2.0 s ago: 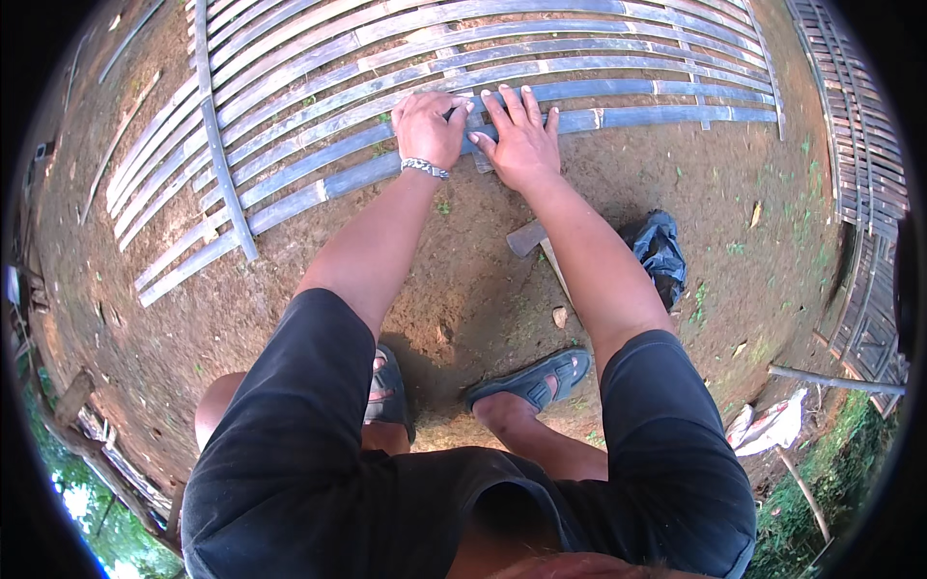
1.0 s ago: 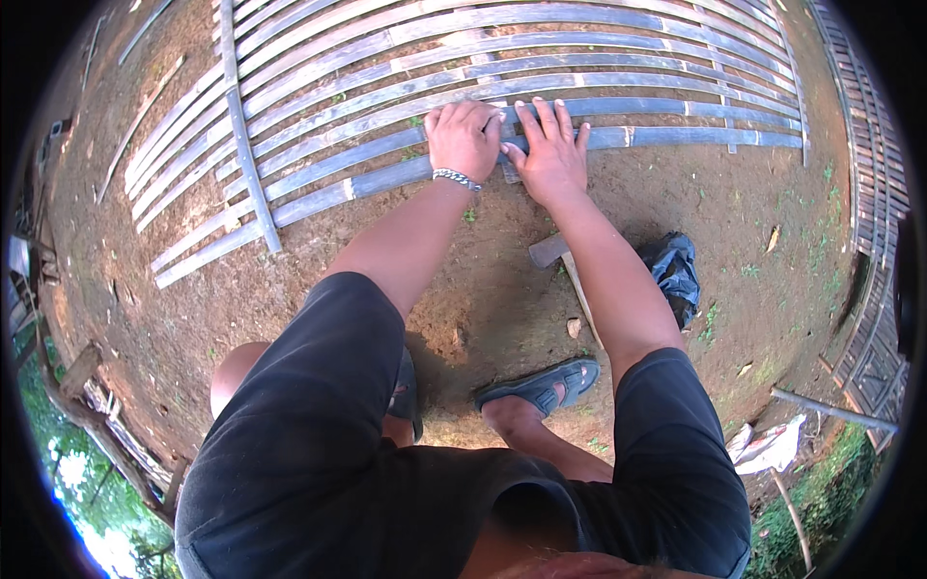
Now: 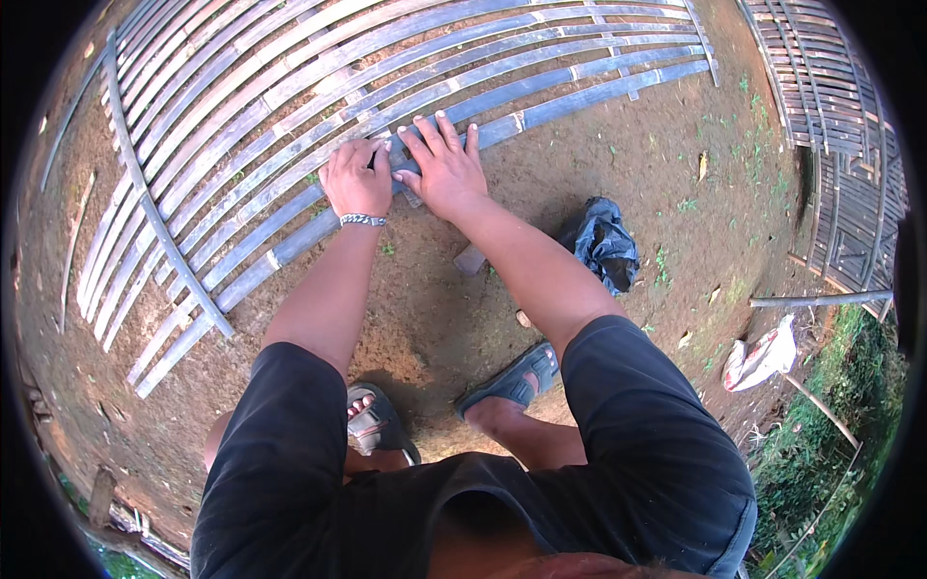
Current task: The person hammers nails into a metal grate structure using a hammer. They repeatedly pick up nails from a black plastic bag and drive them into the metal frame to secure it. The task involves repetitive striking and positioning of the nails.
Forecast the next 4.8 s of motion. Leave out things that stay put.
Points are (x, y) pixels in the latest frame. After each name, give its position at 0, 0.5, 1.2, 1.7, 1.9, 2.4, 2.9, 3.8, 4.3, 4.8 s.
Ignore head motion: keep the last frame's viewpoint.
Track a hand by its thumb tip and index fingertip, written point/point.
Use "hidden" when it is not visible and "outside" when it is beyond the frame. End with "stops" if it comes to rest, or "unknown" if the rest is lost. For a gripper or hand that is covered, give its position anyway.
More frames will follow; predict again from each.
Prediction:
wooden-handled hatchet hammer: (475, 262) (475, 262) (475, 262) (503, 268) (497, 271) (399, 190) (399, 191) (391, 192) (395, 188) (420, 141)
right hand: (401, 174)/(407, 131) (402, 171)/(406, 130) (453, 262)/(463, 218) (537, 311)/(546, 285) (526, 322)/(533, 297) (459, 239)/(468, 210) (460, 236)/(465, 203) (454, 238)/(459, 200) (454, 235)/(461, 196) (446, 181)/(460, 147)

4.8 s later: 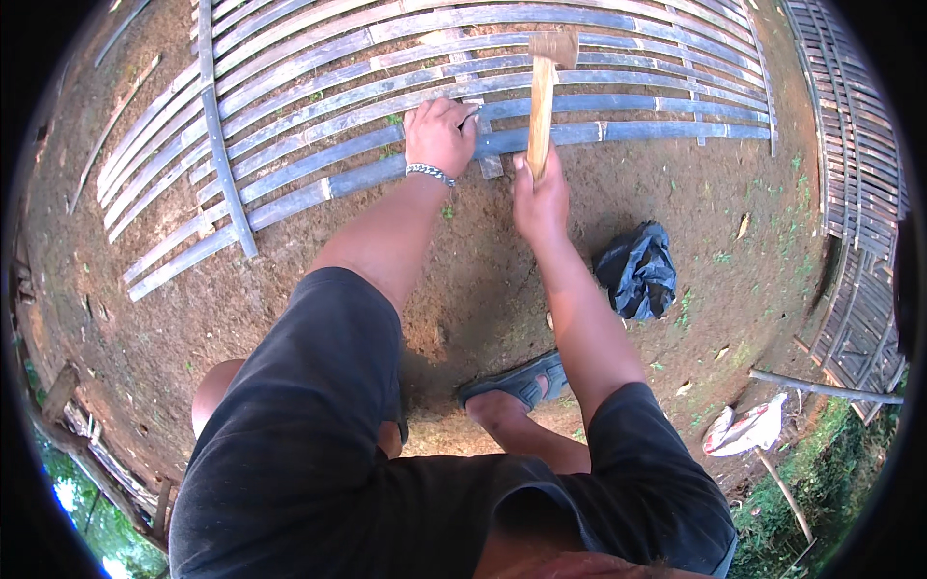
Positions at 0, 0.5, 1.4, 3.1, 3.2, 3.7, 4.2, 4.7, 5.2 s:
wooden-handled hatchet hammer: (542, 104) (507, 85) (504, 150) (592, 154) (546, 153) (522, 151) (559, 212) (559, 273) (559, 273)
left hand: (471, 118)/(471, 111) (458, 138)/(457, 110) (464, 158)/(450, 117) (468, 157)/(455, 116) (468, 158)/(456, 116) (466, 156)/(454, 115) (464, 156)/(452, 117) (445, 125)/(438, 93) (449, 128)/(442, 90)
right hand: (520, 164)/(540, 136) (501, 139)/(521, 107) (515, 210)/(525, 173) (525, 203)/(544, 178) (517, 206)/(532, 182) (513, 208)/(527, 194) (546, 257)/(560, 244) (583, 315)/(601, 295) (642, 251)/(633, 241)

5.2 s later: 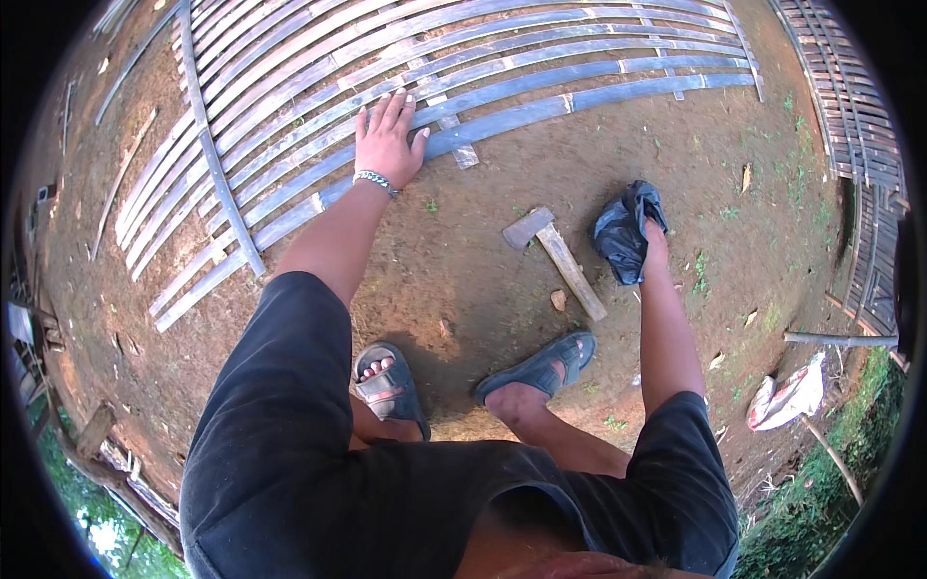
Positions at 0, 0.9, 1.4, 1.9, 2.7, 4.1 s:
small metal nail: hidden hidden (456, 97) (435, 98) stops
left hand: (423, 130)/(409, 96) (425, 97)/(414, 96) (425, 100)/(421, 87) (426, 99)/(424, 97) (431, 90)/(423, 90) (435, 95)/(428, 95)
right hand: (640, 217)/(632, 210) (684, 238)/(685, 235) (463, 105)/(466, 100) (436, 104)/(438, 97) (451, 109)/(455, 80) (551, 264)/(561, 225)

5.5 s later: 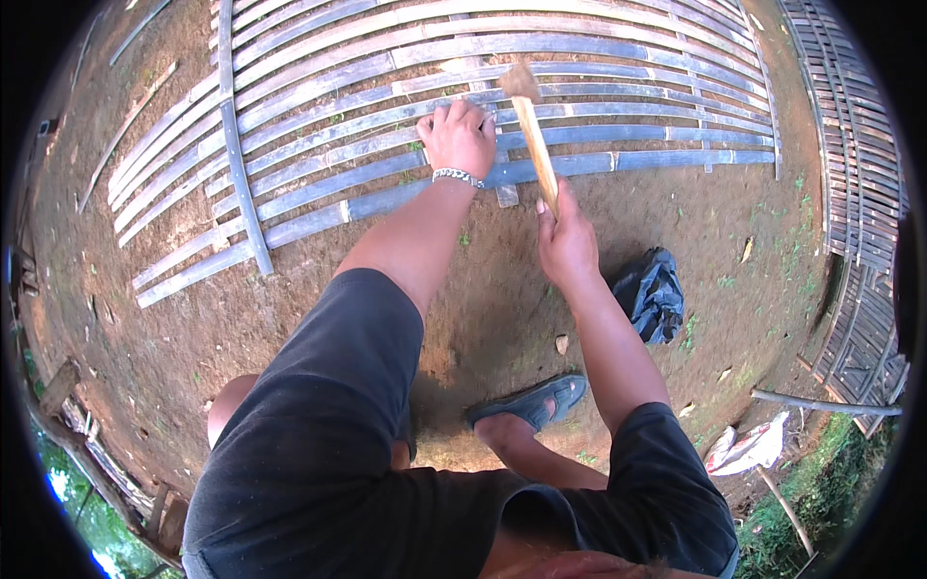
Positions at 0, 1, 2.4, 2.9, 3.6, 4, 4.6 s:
wooden-handled hatchet hammer: (533, 139) (543, 138) (538, 153) (532, 138) (528, 130) (489, 147) (502, 153)
left hand: (488, 122)/(482, 118) (487, 122)/(481, 119) (453, 95)/(426, 60) (460, 103)/(435, 64) (463, 100)/(437, 63) (459, 108)/(438, 66) (456, 106)/(438, 65)
right hand: (543, 207)/(556, 175) (542, 204)/(556, 175) (529, 206)/(545, 197) (532, 202)/(548, 181) (542, 198)/(559, 168) (534, 221)/(537, 171) (544, 223)/(541, 172)

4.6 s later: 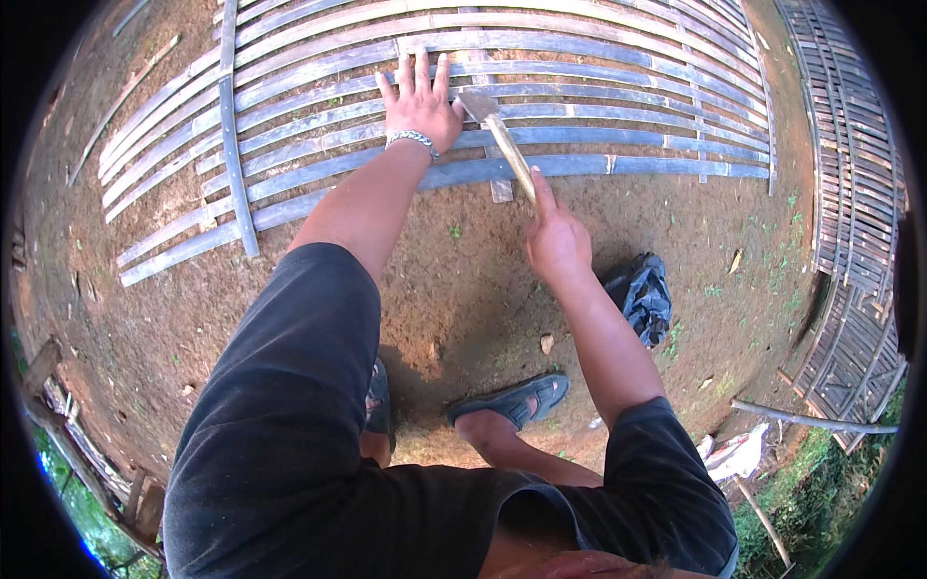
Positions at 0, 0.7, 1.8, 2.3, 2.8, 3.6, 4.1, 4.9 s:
wooden-handled hatchet hammer: (505, 145) (498, 156) (570, 283) (577, 276) stops
slatted bamboo grate panel: (478, 65) (478, 65) (478, 65) (478, 65) (482, 66) (495, 59) (491, 46) (491, 80)
left hand: (457, 98)/(443, 55) (463, 97)/(440, 55) (443, 168)/(439, 134) (425, 187)/(419, 157) stops
right hand: (537, 220)/(537, 169) (526, 229)/(533, 184) (554, 327)/(576, 296) (514, 243)/(529, 212) (516, 175)/(523, 141) (485, 131)/(491, 101) (502, 129)/(505, 101) (540, 216)/(543, 205)

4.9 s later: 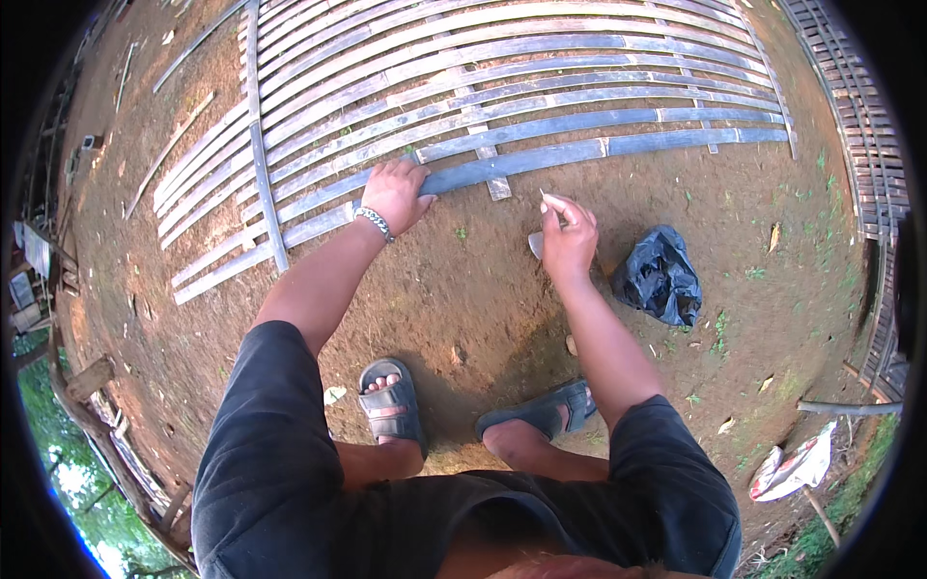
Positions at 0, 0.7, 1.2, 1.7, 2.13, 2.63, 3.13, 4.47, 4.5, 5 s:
wooden-handled hatchet hammer: (542, 250) (542, 250) (542, 250) (542, 250) (542, 250) (542, 250) (575, 260) (483, 127) (479, 133) (487, 126)
small metal nail: (543, 195) (512, 226) (474, 108) (471, 109) (470, 115) (470, 114) (474, 119) (483, 118) stops
left hand: (431, 199)/(425, 173) (500, 223)/(503, 215) (476, 107)/(469, 109) (472, 112)/(469, 111) (471, 115)/(466, 114) (471, 115)/(464, 114) (475, 118)/(469, 118) (480, 119)/(481, 120) stops
right hand: (544, 209)/(545, 198) (525, 238)/(538, 213) (522, 286)/(534, 268) (540, 261)/(552, 244) (542, 272)/(554, 256) (546, 278)/(557, 261) (588, 324)/(602, 291) (531, 204)/(545, 173) stops

